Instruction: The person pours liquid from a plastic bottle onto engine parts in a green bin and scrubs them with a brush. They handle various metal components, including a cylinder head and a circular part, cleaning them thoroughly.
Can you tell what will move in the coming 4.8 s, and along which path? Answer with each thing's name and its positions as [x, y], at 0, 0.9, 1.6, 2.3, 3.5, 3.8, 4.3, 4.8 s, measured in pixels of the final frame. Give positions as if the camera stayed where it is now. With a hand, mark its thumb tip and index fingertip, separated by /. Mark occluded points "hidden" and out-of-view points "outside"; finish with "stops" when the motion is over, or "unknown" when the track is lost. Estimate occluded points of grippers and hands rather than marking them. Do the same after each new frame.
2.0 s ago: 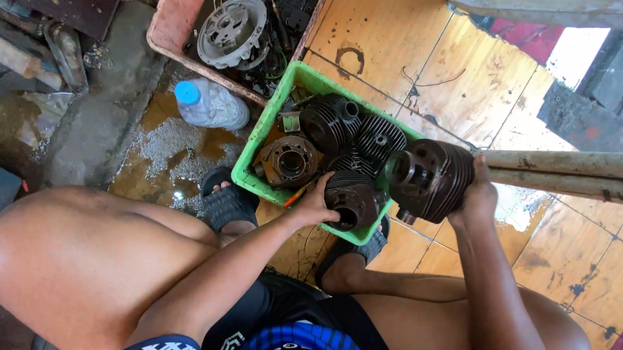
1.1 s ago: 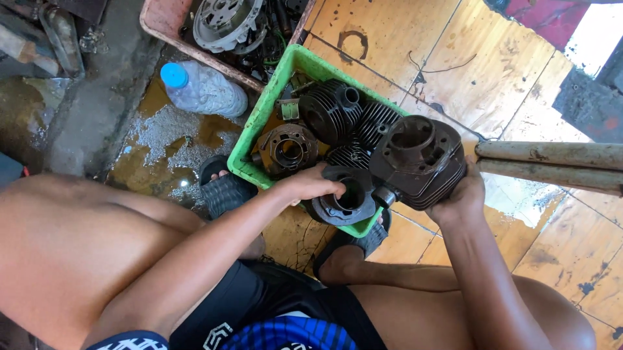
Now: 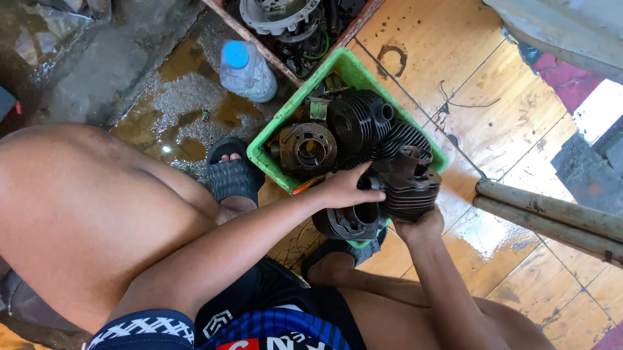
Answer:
dark finned cylinder block with side pipe stub: [407, 183] [397, 179] [395, 177] [401, 180] [381, 183] [391, 183] [383, 183] [390, 188]
left hand: [381, 196]/[370, 161] [374, 177]/[366, 158] [367, 178]/[361, 162] [375, 194]/[366, 176] [365, 206]/[333, 182] [371, 214]/[344, 183] [372, 217]/[349, 185] [364, 217]/[359, 179]
right hand: [432, 204]/[413, 185] [414, 164]/[416, 173] [410, 168]/[421, 167] [420, 171]/[421, 169] [393, 179]/[396, 157] [365, 184]/[374, 170] [382, 184]/[391, 171] [386, 196]/[397, 182]

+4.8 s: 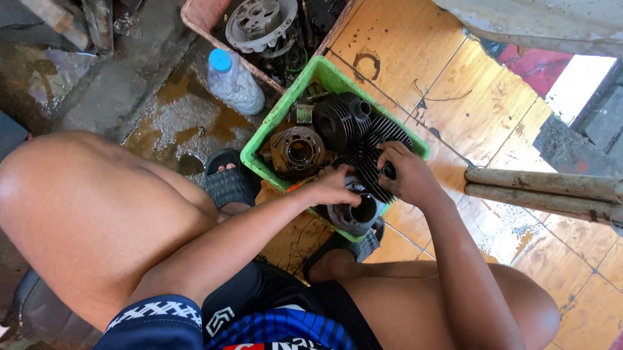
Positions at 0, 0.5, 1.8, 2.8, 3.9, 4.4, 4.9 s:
dark finned cylinder block with wide bore: [354, 206] [348, 201] [339, 192] stops
round stator plate with coils and wires: hidden hidden hidden [288, 50] [284, 67] [320, 131] [301, 139]
left hand: [359, 206]/[351, 173] [345, 199]/[344, 162] [159, 74]/[176, 46] outside [257, 92]/[258, 77] [302, 154]/[296, 157] [288, 153]/[283, 159]
right hand: [375, 179]/[383, 164] [373, 181]/[378, 167] [317, 203]/[321, 179] [288, 46]/[301, 44] [314, 50]/[307, 43] [337, 122]/[336, 114] [323, 135]/[322, 120]

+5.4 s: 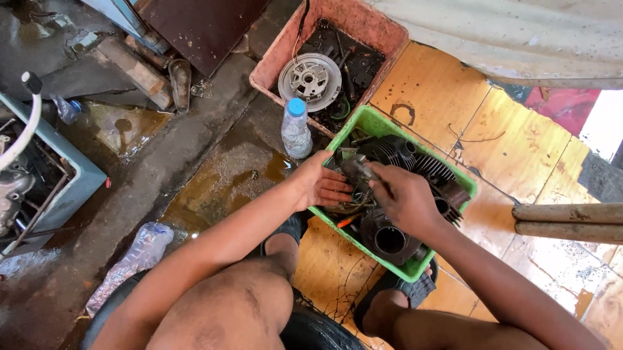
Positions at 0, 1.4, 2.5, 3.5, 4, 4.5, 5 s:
round stator plate with coils and wires: [354, 180] [306, 63] [303, 108] [307, 82] [300, 83] stops
flat black metal part: [364, 66] [364, 66] [363, 61] [376, 132] [383, 160] hidden hidden
left hand: [335, 154]/[346, 180] [307, 56]/[295, 41] [298, 83]/[281, 79] [304, 25]/[303, 2] [354, 202]/[359, 202] [334, 195]/[338, 196] [330, 188]/[331, 191]
right hand: [370, 185]/[365, 167] [392, 108]/[398, 104] [356, 76]/[358, 78] [406, 132]/[400, 122] [392, 152]/[396, 150] [359, 143]/[362, 145] [353, 148]/[354, 152]

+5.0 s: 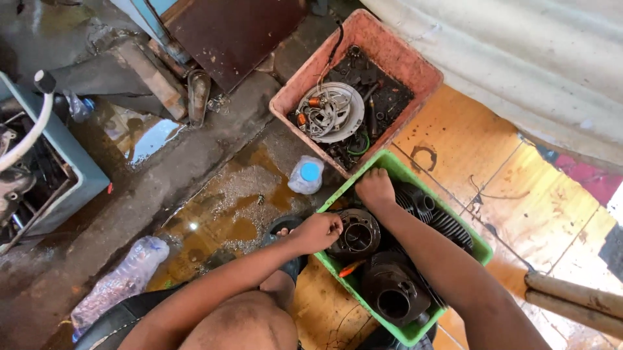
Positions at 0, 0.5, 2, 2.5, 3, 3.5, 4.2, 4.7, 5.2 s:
small square metal engine part: hidden hidden [358, 243] [338, 232] [346, 233] [347, 236] [342, 232] [343, 235] [346, 237]
paintbrush with orange-tipped handle: [350, 267] [350, 267] [350, 267] [350, 267] [368, 259] [389, 249] [351, 275] [387, 251] [380, 258]
left hand: [339, 229]/[340, 231] [341, 231]/[340, 231] [357, 242]/[365, 232] [337, 229]/[335, 217] [343, 232]/[344, 222] [342, 226]/[349, 218] [338, 230]/[344, 220] [343, 233]/[344, 229] [347, 235]/[348, 233]
right hand: [369, 185]/[369, 190] [376, 175]/[376, 179] [378, 251]/[380, 240] [366, 280]/[364, 270] [360, 267]/[360, 266] [417, 235]/[399, 242] [346, 280]/[345, 270] [384, 259]/[380, 250] [377, 256]/[374, 250]

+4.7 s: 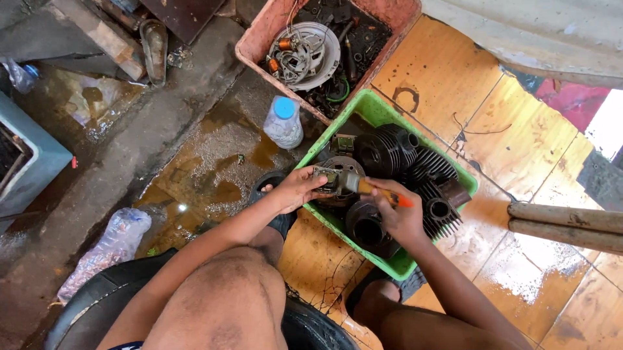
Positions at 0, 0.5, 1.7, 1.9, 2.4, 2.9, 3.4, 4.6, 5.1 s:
small square metal engine part: [327, 181] [329, 182] [330, 182] [331, 186] [332, 190] [334, 196] [333, 196] [329, 180] [331, 178]
left hand: [326, 178]/[327, 175] [330, 178]/[332, 178] [331, 180]/[333, 177] [325, 184]/[326, 178] [327, 187]/[330, 180] [335, 203]/[339, 190] [333, 203]/[337, 190] [327, 174]/[328, 173] [325, 171]/[326, 171]
right hand: [370, 196]/[365, 188] [362, 193]/[359, 188] [365, 194]/[358, 190] [369, 203]/[361, 201] [377, 192]/[370, 183] [367, 202]/[358, 191] [365, 200]/[355, 193] [364, 198]/[358, 194] [371, 195]/[365, 193]

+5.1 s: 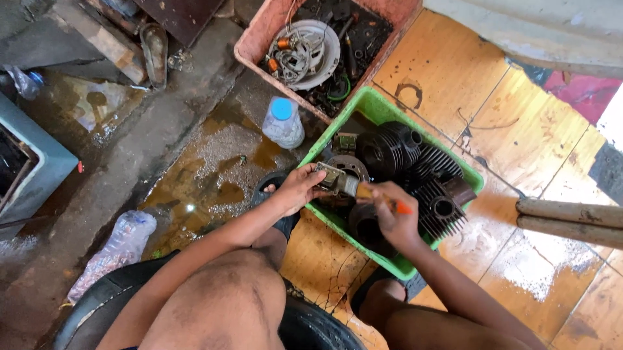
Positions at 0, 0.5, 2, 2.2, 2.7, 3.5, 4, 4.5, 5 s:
small square metal engine part: [331, 179] [335, 192] [325, 180] [325, 179] [324, 184] [322, 185] [313, 180] [320, 182] [325, 180]
paintbrush with orange-tipped handle: [372, 194] [368, 194] [361, 200] [357, 200] [364, 196] [379, 200] [382, 204] [377, 198] [368, 197]
left hand: [325, 171]/[326, 171] [333, 193]/[334, 178] [325, 180]/[328, 158] [323, 180]/[326, 159] [323, 183]/[325, 160] [320, 168]/[324, 170] [313, 168]/[315, 170] [313, 171]/[328, 172] [313, 172]/[326, 161]
right hand: [371, 195]/[365, 194] [367, 193]/[360, 184] [362, 197]/[353, 193] [358, 200]/[349, 194] [361, 196]/[351, 191] [389, 197]/[375, 189] [393, 200]/[378, 191] [377, 199]/[370, 187] [370, 198]/[367, 186]

